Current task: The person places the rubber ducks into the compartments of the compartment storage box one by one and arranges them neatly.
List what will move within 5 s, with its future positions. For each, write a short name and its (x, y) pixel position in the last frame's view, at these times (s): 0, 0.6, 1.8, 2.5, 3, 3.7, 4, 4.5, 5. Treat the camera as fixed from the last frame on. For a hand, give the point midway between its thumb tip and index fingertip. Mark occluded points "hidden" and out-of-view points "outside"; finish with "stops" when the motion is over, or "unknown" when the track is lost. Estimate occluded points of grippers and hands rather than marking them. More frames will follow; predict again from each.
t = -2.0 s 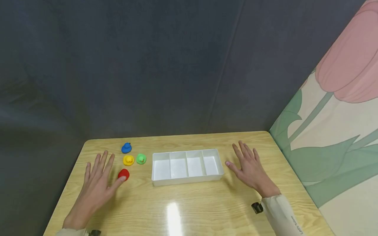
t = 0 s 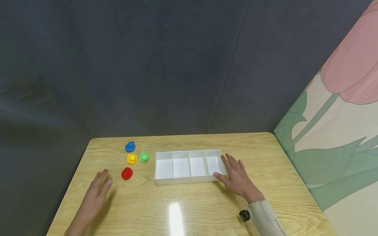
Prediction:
red rubber duck: (127, 173) (127, 173) (127, 173) (126, 174) (125, 174) (125, 166) (129, 162) (137, 157) (148, 155)
left hand: (112, 175) (126, 174) (131, 174) (131, 174) (130, 173) (130, 165) (133, 161) (142, 157) (153, 155)

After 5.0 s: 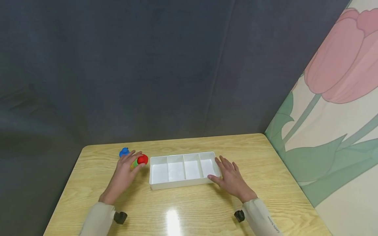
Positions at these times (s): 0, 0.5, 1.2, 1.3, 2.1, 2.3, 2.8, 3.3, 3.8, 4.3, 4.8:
red rubber duck: (142, 160) (152, 159) (163, 160) (165, 160) (182, 161) (188, 162) (196, 161) (205, 163) (209, 165) (210, 166) (210, 171)
left hand: (148, 159) (158, 159) (169, 160) (171, 161) (188, 162) (194, 162) (202, 162) (211, 163) (216, 166) stops

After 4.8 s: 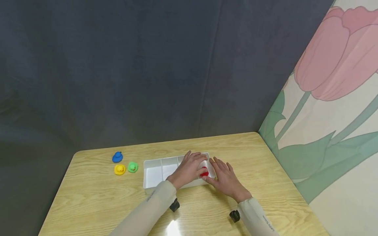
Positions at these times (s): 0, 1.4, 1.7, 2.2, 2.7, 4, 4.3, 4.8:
left hand: (212, 165) (208, 169) (208, 167) (208, 169) (208, 158) (120, 169) (124, 168) (124, 168)

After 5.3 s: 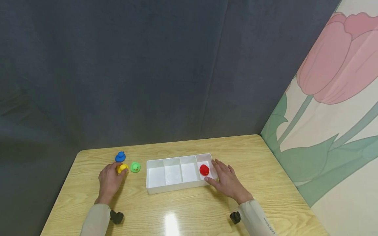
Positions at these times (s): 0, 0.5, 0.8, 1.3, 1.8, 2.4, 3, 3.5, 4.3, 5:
yellow rubber duck: (123, 168) (123, 169) (122, 168) (119, 168) (123, 163) (132, 159) (138, 157) (145, 155) (158, 155) (172, 158)
left hand: (127, 167) (128, 168) (126, 168) (123, 167) (127, 162) (137, 159) (142, 156) (149, 155) (163, 155) (178, 159)

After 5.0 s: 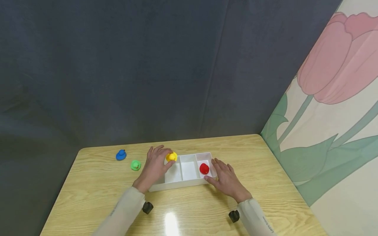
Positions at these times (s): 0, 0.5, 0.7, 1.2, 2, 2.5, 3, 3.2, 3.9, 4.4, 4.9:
yellow rubber duck: (172, 157) (180, 159) (183, 161) (188, 163) (191, 166) (191, 167) (191, 168) (191, 168) (189, 174) stops
left hand: (178, 158) (186, 161) (189, 162) (195, 164) (197, 167) (197, 168) (197, 169) (197, 169) (196, 167) (192, 173) (193, 172)

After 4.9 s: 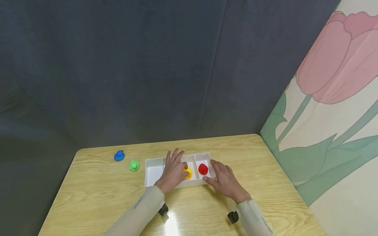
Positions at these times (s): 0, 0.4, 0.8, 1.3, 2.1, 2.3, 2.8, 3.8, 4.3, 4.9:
left hand: (192, 173) (192, 171) (192, 171) (184, 160) (169, 158) (166, 157) (158, 157) (139, 161) (137, 164) (138, 164)

